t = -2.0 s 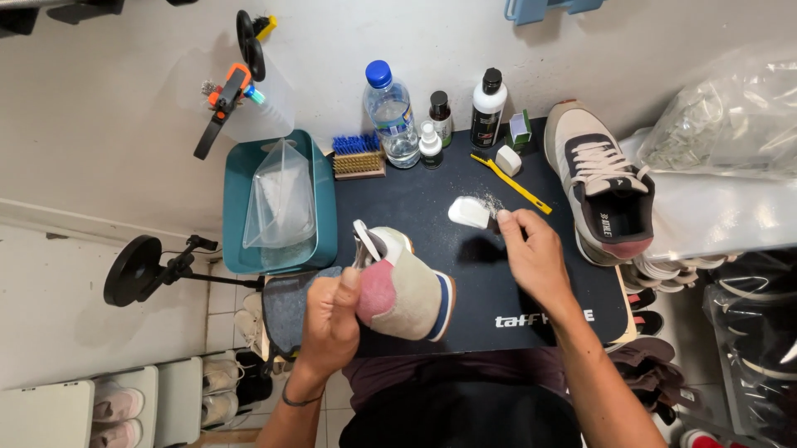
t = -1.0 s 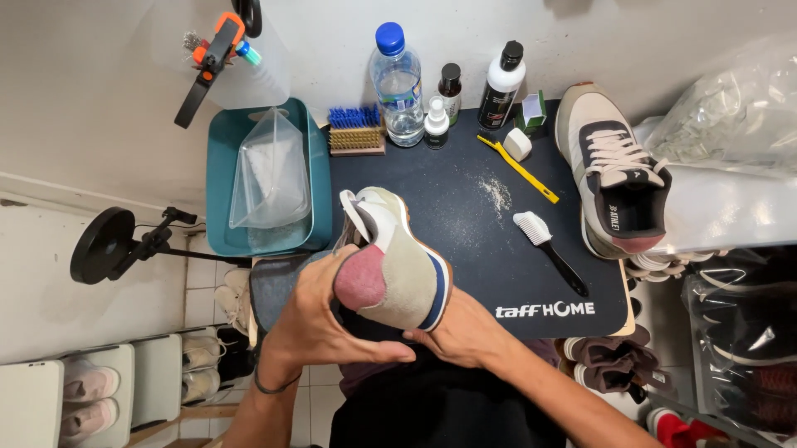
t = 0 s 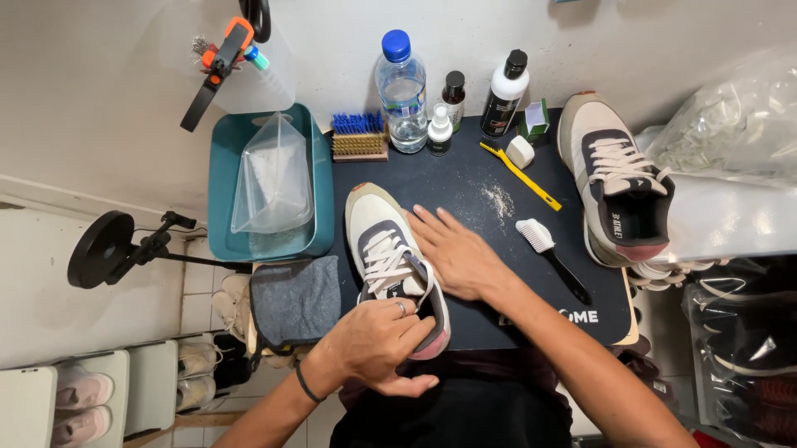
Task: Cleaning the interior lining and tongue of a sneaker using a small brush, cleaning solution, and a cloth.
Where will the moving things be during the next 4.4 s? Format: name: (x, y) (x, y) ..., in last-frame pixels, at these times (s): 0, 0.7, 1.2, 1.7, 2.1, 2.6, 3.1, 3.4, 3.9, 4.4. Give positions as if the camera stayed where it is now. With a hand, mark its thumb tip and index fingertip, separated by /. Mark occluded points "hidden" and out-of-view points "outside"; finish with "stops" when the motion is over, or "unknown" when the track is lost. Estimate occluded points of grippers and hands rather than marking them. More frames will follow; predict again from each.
left hand: (441, 376)/(412, 342) (443, 244)/(443, 226) (442, 184)/(435, 183) (438, 191)/(436, 181) (440, 180)/(452, 173) (417, 154)/(429, 150) (415, 160)/(418, 155) (414, 157)/(419, 154) (422, 167)/(423, 166) (422, 169)/(422, 171)
right hand: (409, 269)/(397, 226) (441, 246)/(442, 202) (431, 260)/(429, 219) (439, 278)/(428, 239) (445, 263)/(438, 224) (438, 265)/(423, 226) (417, 218)/(427, 182) (418, 231)/(419, 195) (432, 243)/(432, 205) (447, 233)/(453, 197)

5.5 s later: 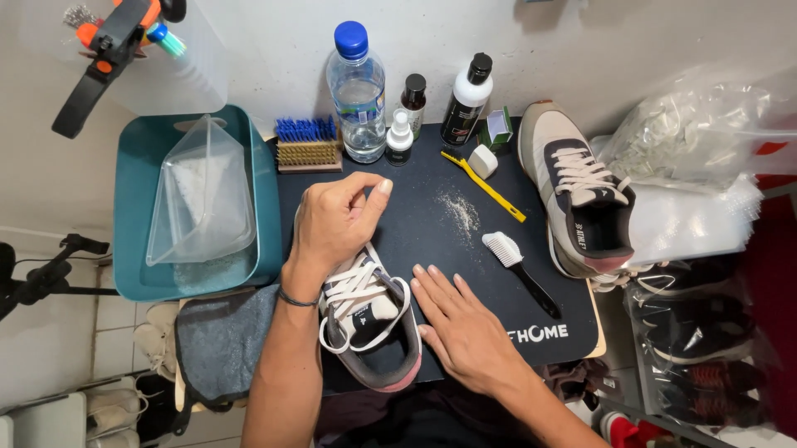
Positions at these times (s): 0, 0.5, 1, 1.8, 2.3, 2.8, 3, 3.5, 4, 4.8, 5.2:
white brush with black handle: (518, 271) (518, 271) (518, 271) (528, 255) (535, 280) stops
left hand: (384, 182)/(384, 190) (388, 185)/(383, 193) (420, 206)/(419, 211) (459, 265)/(493, 238) (433, 243)/(429, 196) (456, 251)/(465, 212) (432, 245)/(454, 203) (420, 207)/(417, 202) (407, 197)/(402, 205) (401, 206)/(410, 210) (400, 226)/(387, 237)
right hand: (416, 330)/(409, 283) (446, 244)/(432, 232) (500, 251)/(502, 229) (531, 269)/(537, 245) (455, 273)/(466, 233) (449, 278)/(459, 239) (430, 292)/(435, 248) (426, 251)/(442, 210) (411, 250)/(417, 209) (416, 248)/(425, 208) (424, 238)/(422, 234)

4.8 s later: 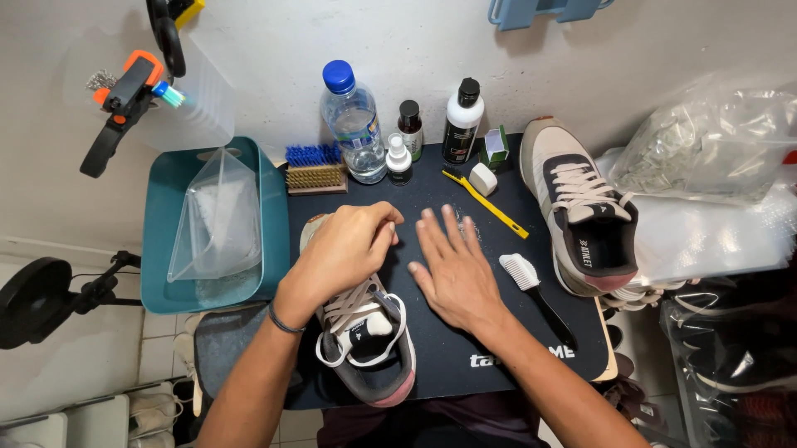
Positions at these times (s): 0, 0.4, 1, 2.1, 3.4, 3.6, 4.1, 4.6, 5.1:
beige sneaker with pink heel: (360, 316) (360, 316) (354, 305) (360, 320) (360, 320) (360, 320) (360, 320) (355, 313) (375, 258)
small spray bottle with white nozzle: (398, 161) (398, 161) (398, 161) (395, 163) (449, 211) (450, 206) (457, 205) (438, 222) (510, 225)
small clear plastic cap: (396, 143) (396, 143) (396, 143) (390, 148) (395, 197) stops
left hand: (386, 225)/(398, 229) (383, 245)/(371, 254) (359, 345)/(349, 320) (360, 328)/(370, 303) (399, 197)/(395, 191) (390, 200)/(401, 184) (383, 255)/(376, 253) (436, 409)/(390, 407) (306, 230)/(391, 233)
right hand: (409, 264)/(420, 225) (416, 254)/(413, 251) (400, 298)/(378, 283) (382, 172)/(400, 160) (438, 211)/(458, 195) (442, 211)/(458, 194) (444, 211)/(461, 193) (423, 219)/(441, 206) (515, 203)/(507, 183)

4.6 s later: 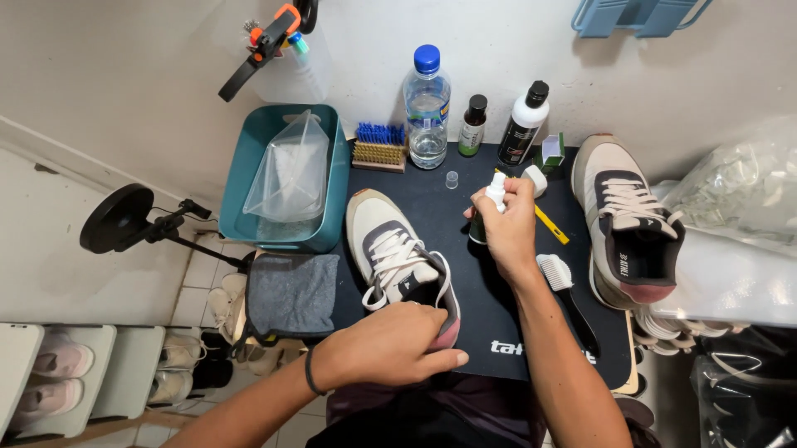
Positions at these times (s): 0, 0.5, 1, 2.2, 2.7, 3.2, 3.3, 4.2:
beige sneaker with pink heel: (401, 268) (436, 212) (436, 168) (443, 184) (437, 244) (436, 211) (424, 212) (408, 240)
small spray bottle with white nozzle: (489, 205) (567, 209) (630, 205) (626, 214) (600, 222) (577, 233) (580, 210) (470, 157)
left hand: (464, 360)/(421, 350) (401, 155)/(458, 186) (385, 68)/(474, 117) (382, 85)/(473, 150) (359, 205)/(431, 245) (356, 148)/(463, 217) (330, 137)/(447, 193) (473, 373)/(429, 315)
right hand: (478, 197)/(497, 189) (574, 181)/(568, 166) (582, 207)/(634, 148) (587, 215)/(614, 171) (572, 237)/(568, 185) (541, 235)/(562, 193) (547, 218)/(581, 165) (461, 172)/(492, 134)

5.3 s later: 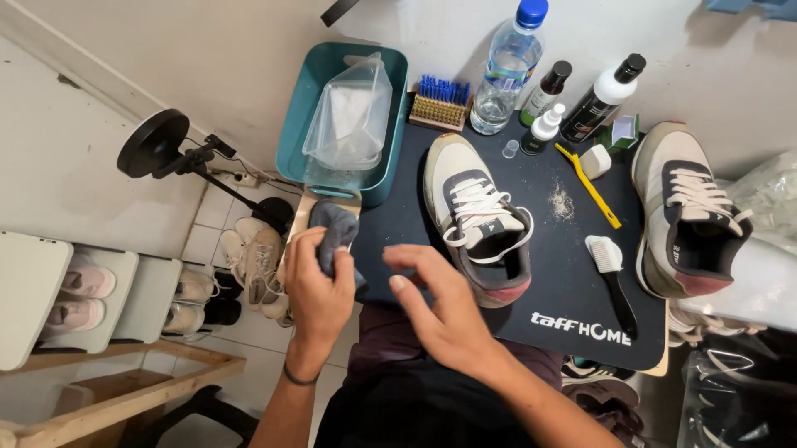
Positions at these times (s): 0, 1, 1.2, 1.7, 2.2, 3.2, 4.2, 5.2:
beige sneaker with pink heel: (477, 219) (477, 219) (477, 219) (477, 219) (476, 223) (476, 214) (491, 220) (520, 210)
grey microfiber cloth: (336, 239) (405, 285) (417, 272) (475, 217) (447, 162) (494, 266) (363, 250) (352, 246)
left hand: (336, 251)/(329, 240) (405, 252)/(384, 209) (420, 260)/(394, 206) (460, 320)/(436, 216) (475, 253)/(449, 234) (461, 247)/(466, 235) (370, 225)/(344, 213) (580, 208)/(528, 265)
right hand: (397, 278)/(385, 259) (417, 283)/(407, 280) (433, 255)/(411, 277) (508, 202)/(468, 227) (460, 172)/(453, 157) (495, 266)/(494, 261) (565, 242)/(551, 237) (508, 289)/(597, 227)

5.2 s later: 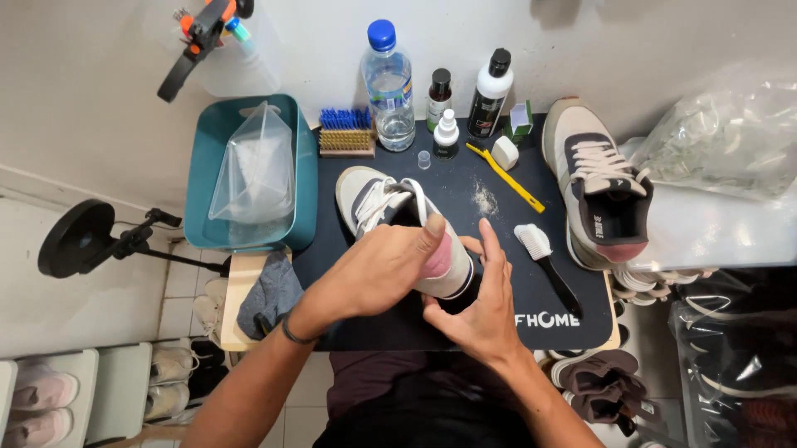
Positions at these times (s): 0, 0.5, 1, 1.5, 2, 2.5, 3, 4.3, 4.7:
beige sneaker with pink heel: (405, 227) (407, 193) (406, 195) (408, 189) (406, 168) (400, 153) (403, 151) (426, 168) (424, 166)
white brush with black handle: (547, 265) (547, 265) (547, 257) (509, 221) (472, 190) (471, 133) (495, 132) (524, 177) (500, 184)
left hand: (439, 217)/(422, 279) (362, 164)/(438, 179) (392, 209)/(411, 171) (404, 188)/(434, 166) (385, 130)/(441, 132) (379, 95)/(422, 97) (427, 102)/(449, 112) (440, 167)/(434, 182) (442, 166)/(438, 181)
right hand: (428, 301)/(487, 223) (513, 256)/(519, 238) (549, 270)/(554, 249) (505, 243)/(514, 219) (475, 190)/(475, 168) (469, 85)/(477, 114) (479, 75)/(495, 108) (534, 120)/(540, 155) (514, 126)/(521, 161)

